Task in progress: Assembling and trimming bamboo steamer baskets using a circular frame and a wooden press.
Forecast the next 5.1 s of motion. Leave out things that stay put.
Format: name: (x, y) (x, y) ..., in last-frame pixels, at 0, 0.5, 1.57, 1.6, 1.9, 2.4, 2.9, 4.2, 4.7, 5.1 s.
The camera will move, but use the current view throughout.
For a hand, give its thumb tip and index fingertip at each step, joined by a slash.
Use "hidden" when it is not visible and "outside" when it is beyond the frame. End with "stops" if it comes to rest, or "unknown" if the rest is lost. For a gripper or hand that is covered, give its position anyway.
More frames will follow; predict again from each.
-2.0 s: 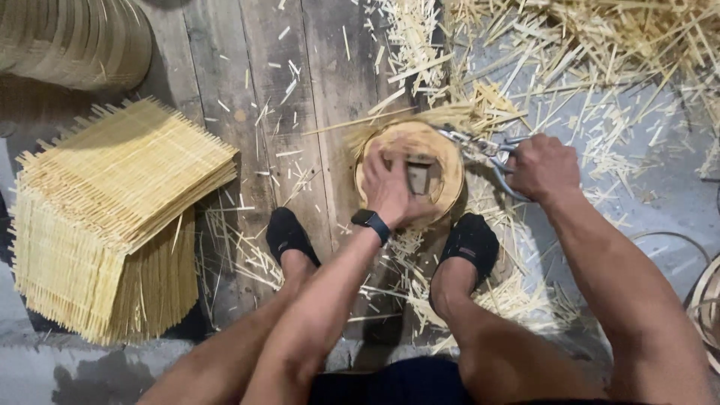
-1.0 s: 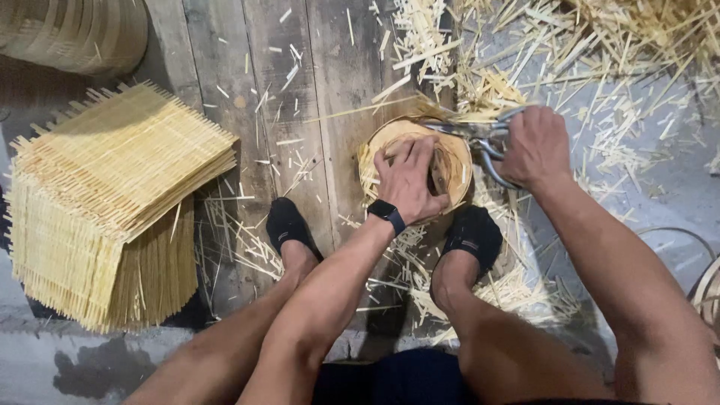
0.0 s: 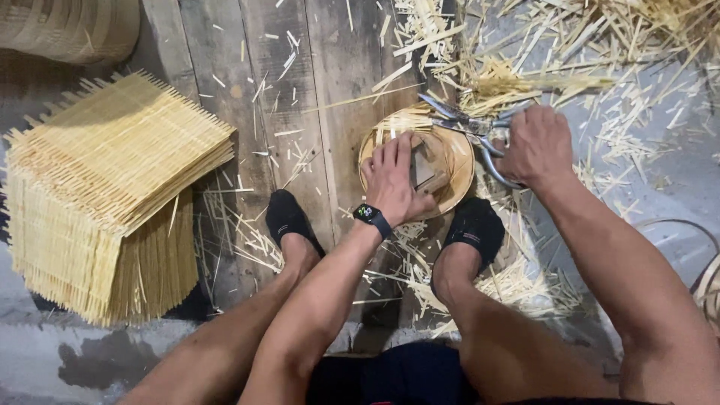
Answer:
large metal scissors: (475, 128) (483, 134) (569, 111) (574, 115) (584, 130) stops
round wooden press with handle: (419, 164) (415, 165) (416, 168) (416, 168) (427, 178) (427, 176) (426, 172) (430, 173) (511, 174) (447, 171)
round woven bamboo tray with rim: (416, 162) (413, 163) (414, 169) (414, 169) (427, 177) (427, 173) (426, 174) (405, 156) (379, 98) hidden
left hand: (428, 201)/(407, 135) (438, 189)/(408, 128) (410, 162)/(411, 118) (408, 146)/(399, 108) (422, 125)/(417, 122) (372, 132)/(371, 132) (380, 166)/(373, 159) (364, 151)/(383, 166) (344, 149)/(352, 146) (417, 162)/(423, 161)
right hand: (495, 148)/(523, 131) (512, 145)/(536, 139) (538, 139)/(577, 144) (542, 140)/(584, 145) (477, 168)/(484, 158) (474, 185)/(476, 186) (479, 186)/(474, 192) (430, 188)/(461, 164) (534, 187)/(525, 157) (500, 179)/(464, 171)

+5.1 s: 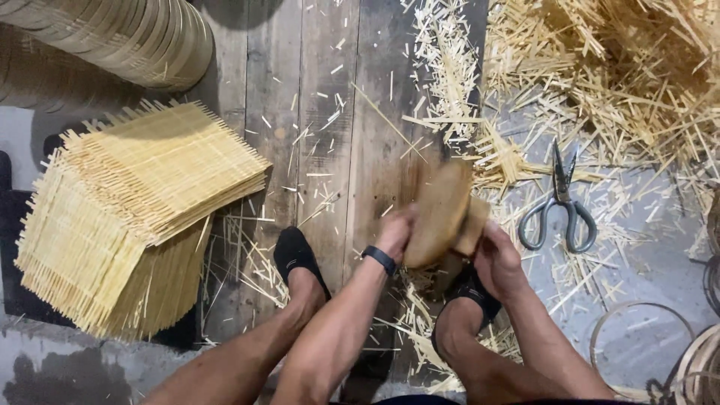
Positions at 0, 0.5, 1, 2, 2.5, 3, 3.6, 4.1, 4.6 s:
round wooden press with handle: (444, 215) (412, 199) (405, 195) hidden hidden hidden hidden hidden hidden
woven bamboo mat: (167, 166) (170, 156) (272, 106) (406, 197) (402, 193) (403, 191) (407, 193) stops
thin bamboo hoop: hidden hidden hidden hidden hidden outside outside (707, 190) (469, 271)
left hand: (414, 205)/(417, 206) (228, 175)/(223, 180) (275, 132)/(272, 136) (357, 200)/(349, 198) (354, 196)/(348, 192) (356, 194)/(349, 191) (360, 196)/(351, 193) (416, 179)/(410, 166) (436, 185)/(452, 198)
right hand: (494, 224)/(461, 216) (446, 225)/(435, 226) (468, 214)/(456, 221) (537, 206)/(545, 202) outside (692, 288)/(701, 286) (688, 272)/(699, 289) (558, 247)/(567, 270) (448, 205)/(456, 192)

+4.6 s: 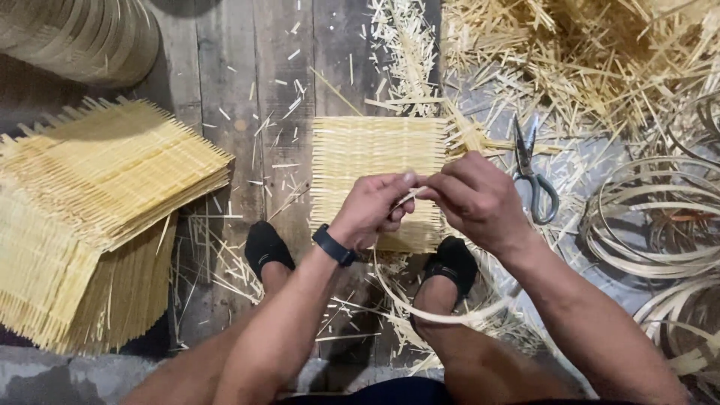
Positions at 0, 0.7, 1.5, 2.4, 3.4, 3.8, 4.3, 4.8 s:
woven bamboo mat: (378, 174) (378, 174) (378, 174) (378, 174) (378, 174) (378, 174) (396, 167) (401, 173)
thin bamboo hoop: (448, 256) (429, 155) (403, 161) (386, 185) (390, 185) (395, 196) (397, 180) (398, 184)
left hand: (408, 173)/(424, 185) (338, 147)/(357, 158) (304, 149)/(333, 129) (334, 182)/(327, 177) (340, 189)/(332, 182) (343, 199)/(334, 190) (377, 131)/(379, 129) (379, 139)/(382, 131)
right hand: (423, 193)/(430, 178) (524, 145)/(489, 151) (484, 166)/(471, 156) (438, 174)/(446, 169) (440, 175)/(446, 171) (431, 193)/(448, 169) (358, 239)/(364, 194) (360, 232)/(358, 203)

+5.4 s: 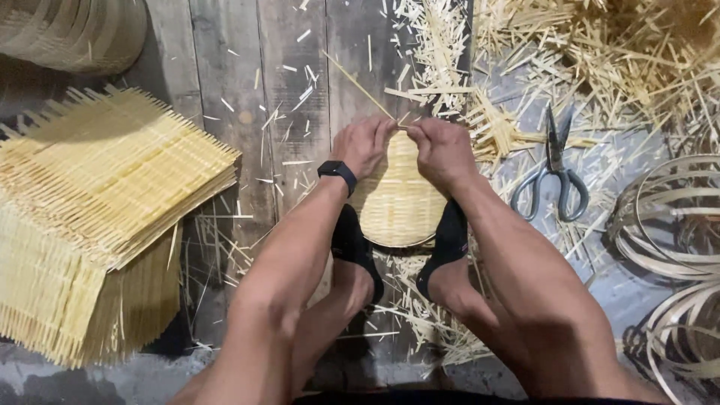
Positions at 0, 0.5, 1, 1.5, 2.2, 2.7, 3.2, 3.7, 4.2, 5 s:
large metal scissors: (554, 168) (554, 168) (554, 168) (554, 168) (533, 192) (482, 200) (474, 174) (465, 164) (460, 167) (472, 181)
round wooden press with handle: hidden hidden hidden (412, 169) (404, 176) (399, 182) (403, 185) (411, 193) (404, 194) (410, 197)
woven bamboo mat: (401, 187) (391, 192) (388, 185) (424, 197) (412, 178) (404, 183) (409, 184) (417, 193) (410, 195) (417, 199)
left hand: (389, 126)/(389, 129) (386, 125)/(380, 135) (364, 132)/(361, 146) (406, 209)/(407, 198) (423, 189)/(411, 146) (412, 201)/(396, 154) (442, 195)/(400, 155) (436, 227)/(427, 173) (420, 235)/(424, 181) (410, 231)/(417, 161)
right hand: (414, 133)/(415, 142) (421, 125)/(424, 153) (421, 130)/(422, 146) (577, 216)/(582, 214) (508, 229)/(514, 217) (484, 222)/(502, 199) (485, 187)/(500, 181) (479, 190)/(504, 175) (486, 177)/(505, 173) (493, 192)/(504, 184)

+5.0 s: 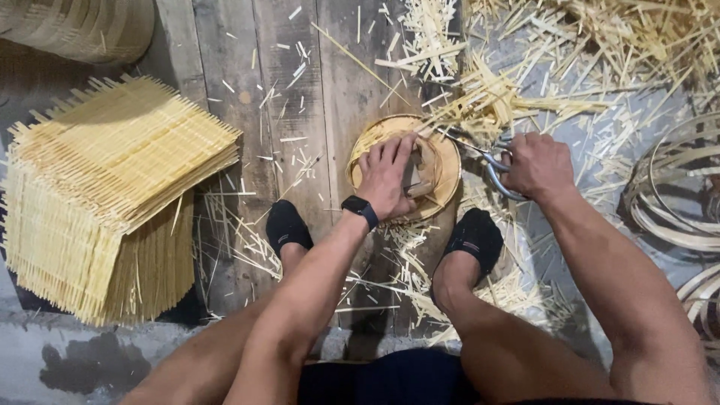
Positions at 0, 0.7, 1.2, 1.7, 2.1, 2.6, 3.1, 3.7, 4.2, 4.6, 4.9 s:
large metal scissors: (484, 153) (467, 144) (462, 145) (479, 144) (476, 147) (481, 149) (474, 145) (470, 142) (547, 119) (548, 130) (548, 130)
round wooden press with handle: (407, 170) (405, 176) (401, 169) (401, 168) (401, 173) (402, 170) (410, 176) (414, 179) (412, 177) (416, 190) (417, 192)
woven bamboo mat: (405, 169) (403, 173) (399, 168) (399, 167) (400, 173) (402, 170) (410, 176) (414, 179) (412, 176) (417, 188) (417, 192)
thin bamboo hoop: hidden hidden hidden hidden hidden hidden hidden hidden (412, 176) (417, 188) (417, 192)
left hand: (411, 205)/(411, 132) (397, 210)/(432, 153) (433, 181)/(397, 134) (423, 201)/(426, 147) (415, 203)/(426, 155) (411, 203)/(409, 139) (431, 208)/(427, 148) (417, 227)/(450, 172) (414, 144)/(391, 110) (412, 129)/(396, 129) (406, 134)/(400, 128)
right hand: (506, 164)/(520, 155) (484, 165)/(505, 144) (479, 160)/(501, 139) (499, 164)/(516, 160) (496, 170)/(511, 160) (492, 166)/(509, 157) (484, 165)/(513, 142) (480, 162)/(514, 143) (536, 164)/(582, 139) (458, 170)/(463, 175) (457, 180)/(469, 179)

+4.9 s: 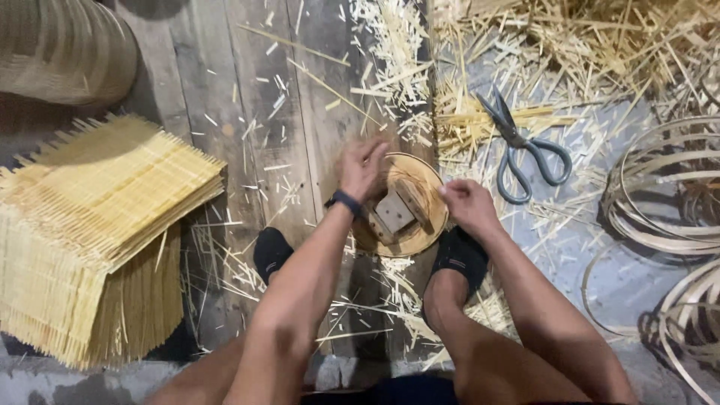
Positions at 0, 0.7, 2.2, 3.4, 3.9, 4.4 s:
round wooden press with handle: (401, 205) (403, 187) (384, 210) (392, 190) (381, 176) hidden
woven bamboo mat: (401, 205) (403, 187) (392, 203) hidden hidden hidden
thin bamboo hoop: (401, 205) (403, 187) (392, 203) hidden hidden hidden
woven bamboo mat: (110, 186) (110, 186) (110, 186) (110, 186) (108, 180) (344, 174)
left hand: (387, 148)/(381, 142) (356, 208)/(363, 211) (331, 192)/(349, 189) (347, 176)/(342, 169) (195, 185)/(175, 175) (360, 219)/(368, 217)
right hand: (440, 191)/(452, 189) (444, 212)/(436, 218) (383, 248)/(376, 188) (438, 188)/(425, 181) (428, 190)/(423, 192) (461, 159)/(442, 160)

